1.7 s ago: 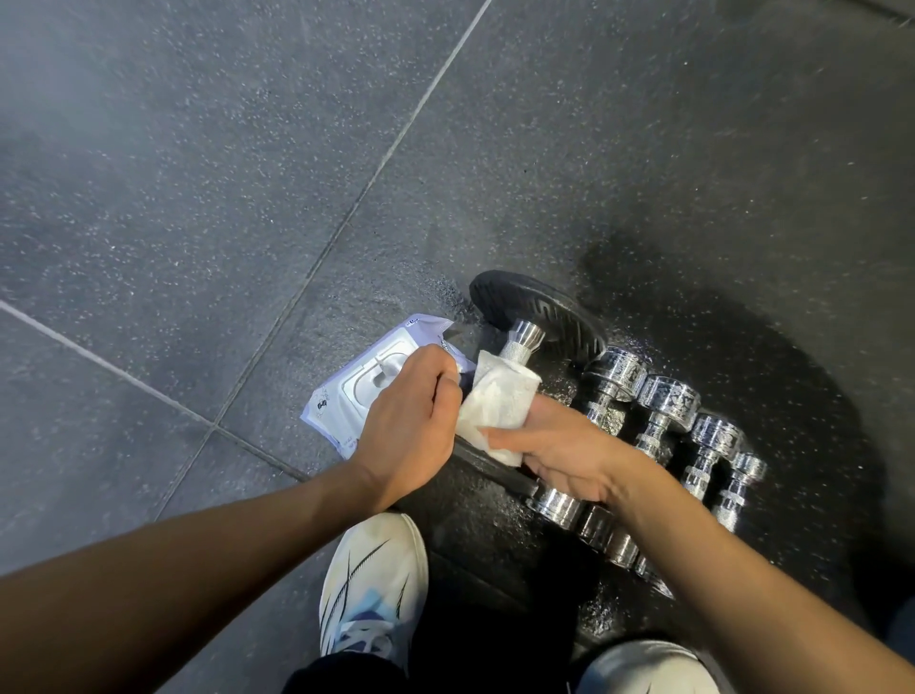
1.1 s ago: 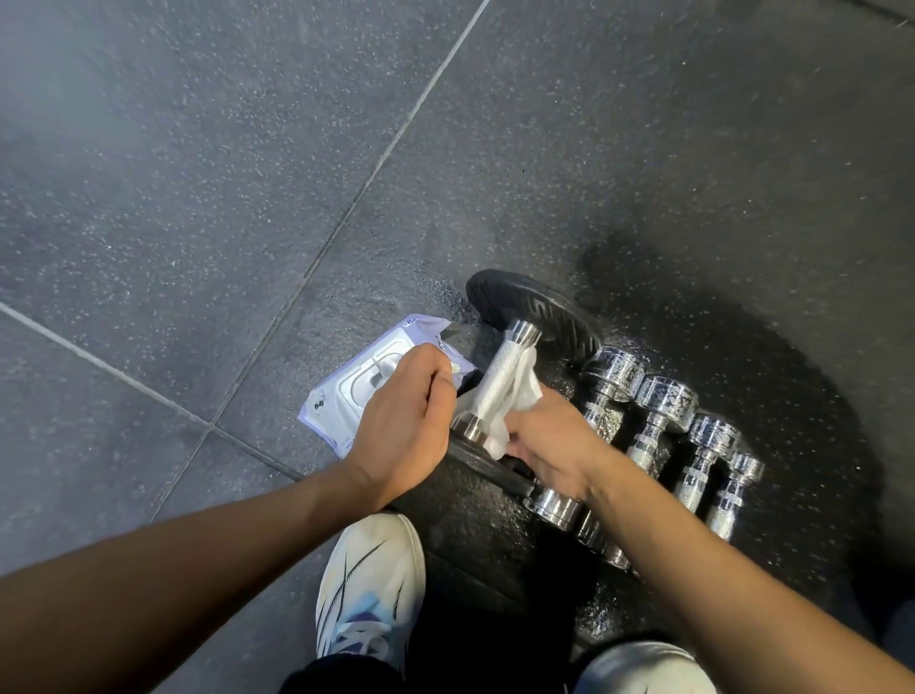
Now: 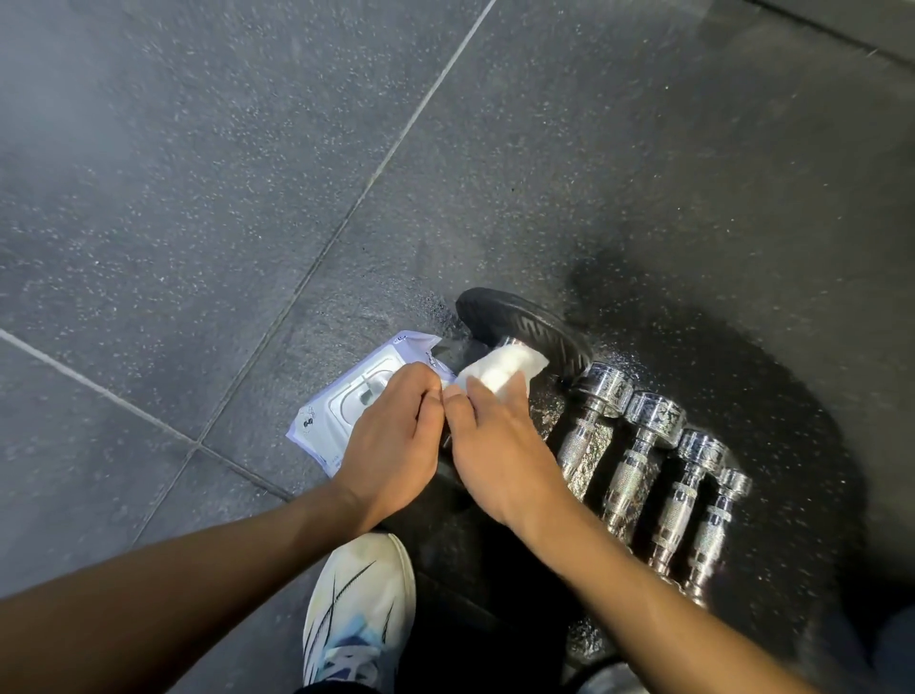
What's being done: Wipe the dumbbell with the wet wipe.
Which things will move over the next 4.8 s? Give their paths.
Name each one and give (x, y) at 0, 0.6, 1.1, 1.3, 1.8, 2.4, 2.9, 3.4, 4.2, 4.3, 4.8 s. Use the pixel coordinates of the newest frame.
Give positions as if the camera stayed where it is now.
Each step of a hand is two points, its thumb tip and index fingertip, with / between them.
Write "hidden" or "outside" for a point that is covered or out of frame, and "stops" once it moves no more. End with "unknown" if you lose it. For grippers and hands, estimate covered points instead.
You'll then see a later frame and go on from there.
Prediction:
white wet wipe: (499, 369) (494, 358) (513, 390) (481, 364) (485, 438) (503, 390) (492, 444) (491, 366) (487, 402) (499, 380) (476, 439)
right hand: (457, 400)/(447, 394) (500, 396)/(504, 362) (515, 399)/(496, 381) (519, 375)/(480, 354) (489, 430)/(471, 430) (487, 376)/(494, 400) (456, 443)/(459, 434) (515, 370)/(488, 351) (506, 392)/(503, 366) (531, 401)/(508, 355) (497, 430)/(447, 399)

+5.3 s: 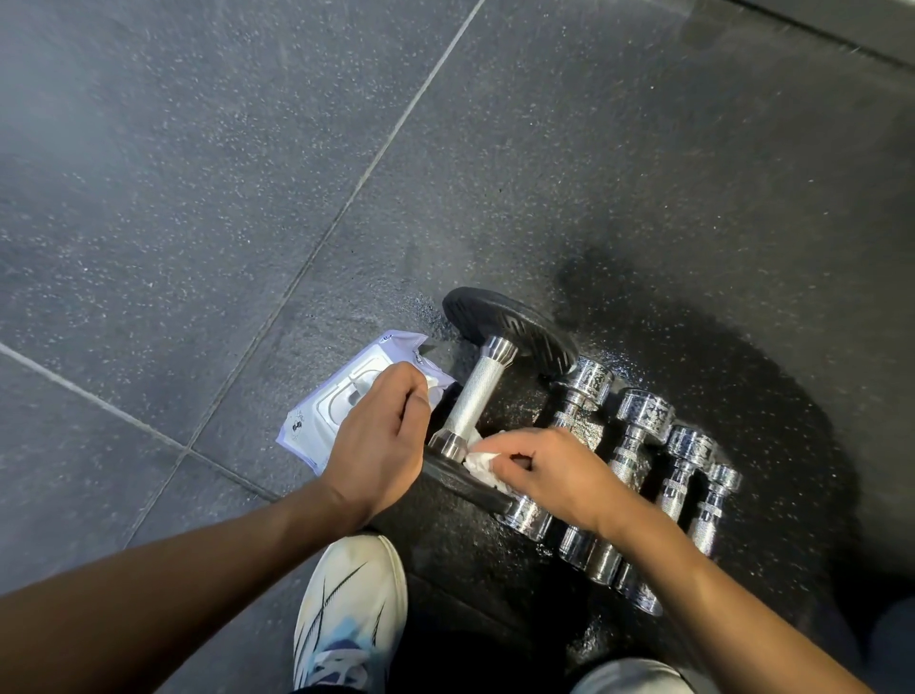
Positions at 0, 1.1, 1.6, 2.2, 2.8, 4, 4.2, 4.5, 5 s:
white wet wipe: (485, 468) (501, 366) (442, 418) (498, 381) (497, 376) (494, 386) (493, 374) (481, 353) (492, 348)
right hand: (491, 458)/(465, 449) (520, 373)/(516, 359) (449, 433)/(433, 421) (499, 382)/(500, 379) (504, 373)/(506, 390) (502, 363)/(502, 367) (502, 353)/(504, 344) (482, 381)/(475, 356) (498, 392)/(481, 358)

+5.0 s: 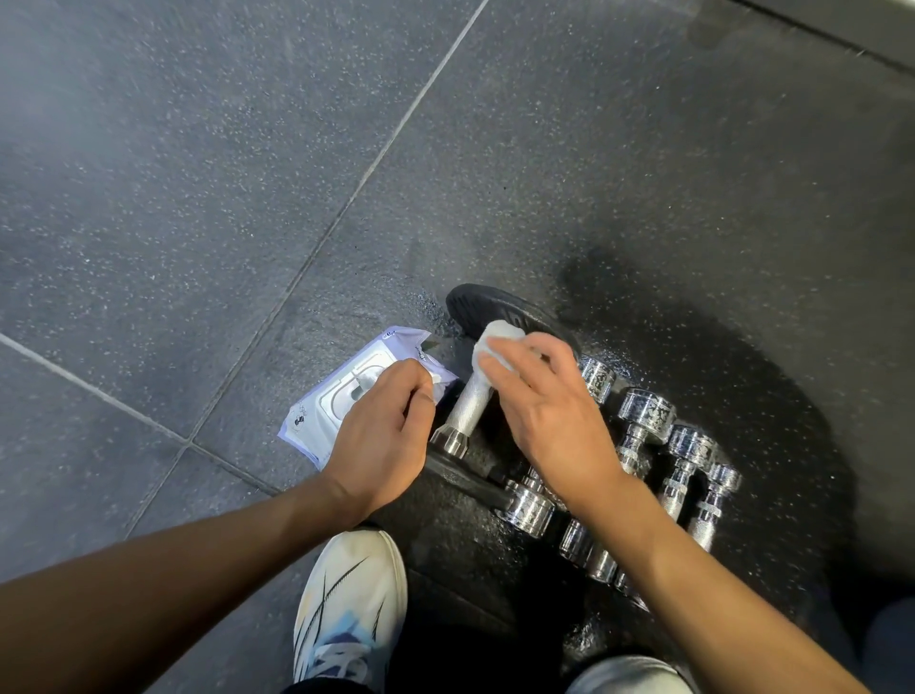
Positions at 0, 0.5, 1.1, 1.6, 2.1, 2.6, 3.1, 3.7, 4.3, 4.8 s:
white wet wipe: (496, 345) (495, 392) (448, 411) (454, 425) (485, 448) (642, 378) (597, 389) (586, 364) (562, 428) (559, 411)
right hand: (502, 389)/(485, 355) (510, 405)/(493, 382) (473, 438)/(439, 416) (430, 435)/(478, 424) (481, 466)/(497, 457) (652, 386)/(648, 369) (621, 429)/(591, 383) (611, 386)/(583, 345) (561, 460)/(549, 452) (576, 432)/(559, 413)

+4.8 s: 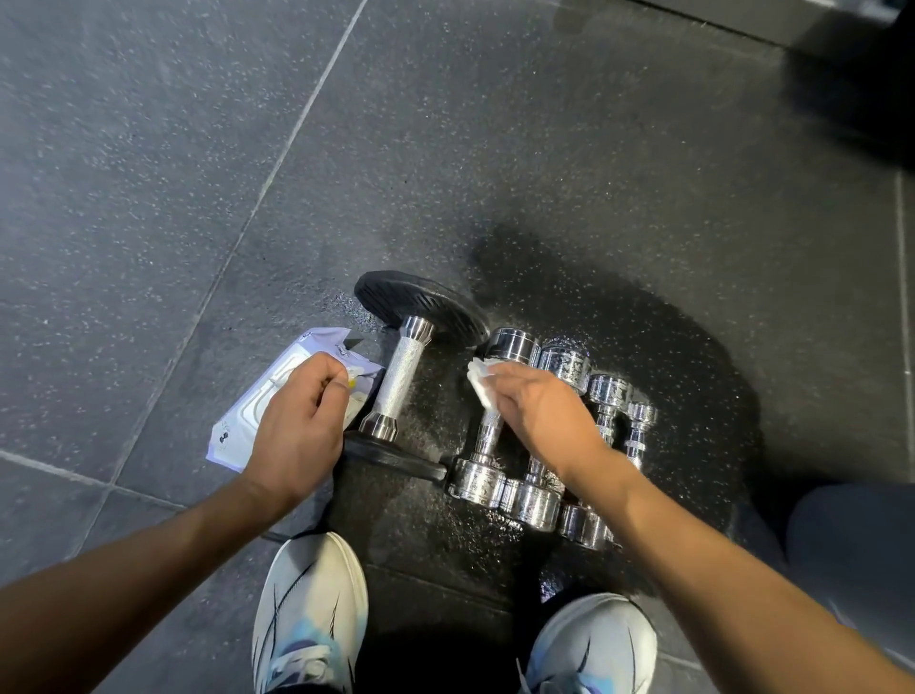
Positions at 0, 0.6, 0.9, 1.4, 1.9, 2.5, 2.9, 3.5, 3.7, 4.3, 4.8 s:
white wet wipe: (483, 381) (481, 380) (489, 412) (476, 416) (460, 443) (457, 491) (460, 465) (464, 479) (464, 498) (453, 444) (479, 482)
left hand: (337, 375)/(340, 397) (339, 377)/(340, 400) (340, 376)/(340, 399) (339, 375)/(339, 398) (339, 378)/(340, 399) (356, 382)/(350, 397) (352, 379)/(349, 395) stops
right hand: (502, 396)/(485, 382) (501, 391)/(478, 369) (491, 426)/(495, 442) (482, 406)/(493, 427) (480, 441)/(473, 449) (475, 512)/(470, 493) (477, 475)/(458, 463) (485, 515)/(460, 489) (473, 538)/(458, 526) (443, 513)/(436, 472) (507, 518)/(475, 476)

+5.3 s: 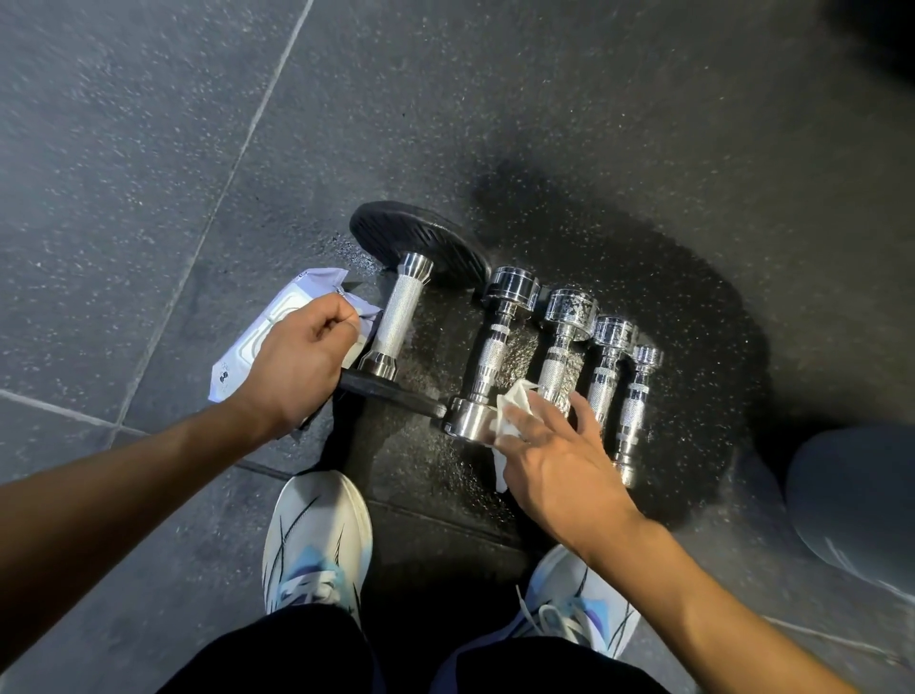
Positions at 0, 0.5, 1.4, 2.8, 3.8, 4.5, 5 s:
white wet wipe: (512, 418) (490, 442) (477, 327) (489, 318) (490, 298) (477, 319) (475, 340)
right hand: (510, 460)/(499, 446) (504, 434)/(484, 430) (477, 339)/(500, 347) (486, 305)/(508, 315) (501, 316)/(498, 295) (495, 345)/(480, 326) (505, 411)/(478, 357)

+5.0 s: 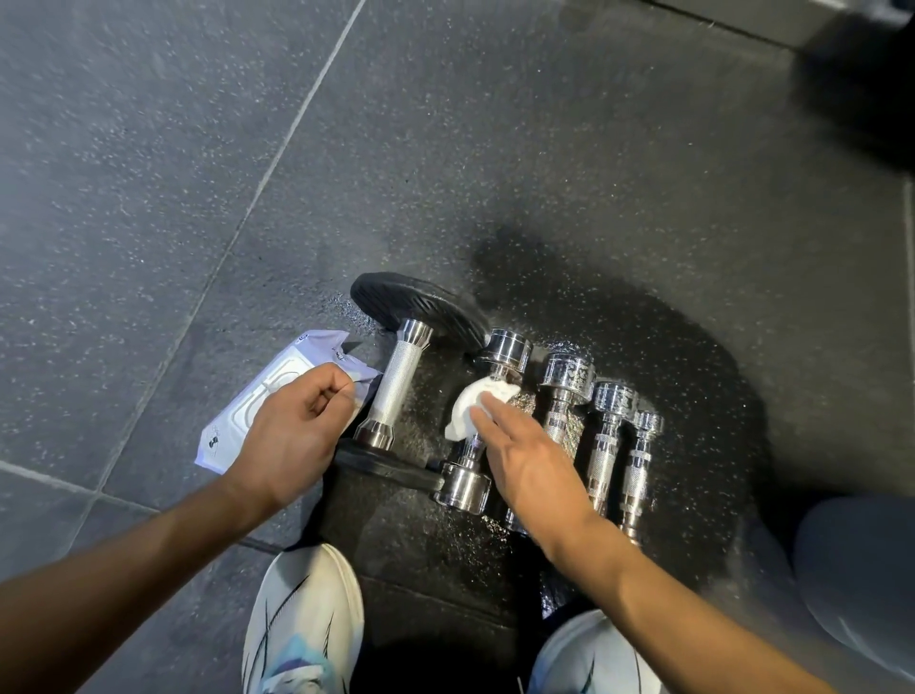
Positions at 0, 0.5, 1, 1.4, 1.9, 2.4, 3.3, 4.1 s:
white wet wipe: (475, 405) (470, 428) (502, 403) (499, 389) (490, 433) (464, 443) (418, 458) (481, 464)
right hand: (506, 479)/(478, 422) (492, 457)/(463, 428) (495, 443)/(492, 450) (499, 444)/(497, 412) (501, 459)/(488, 454) (500, 468)/(486, 449) (454, 497)/(433, 445) (490, 491)/(492, 448)

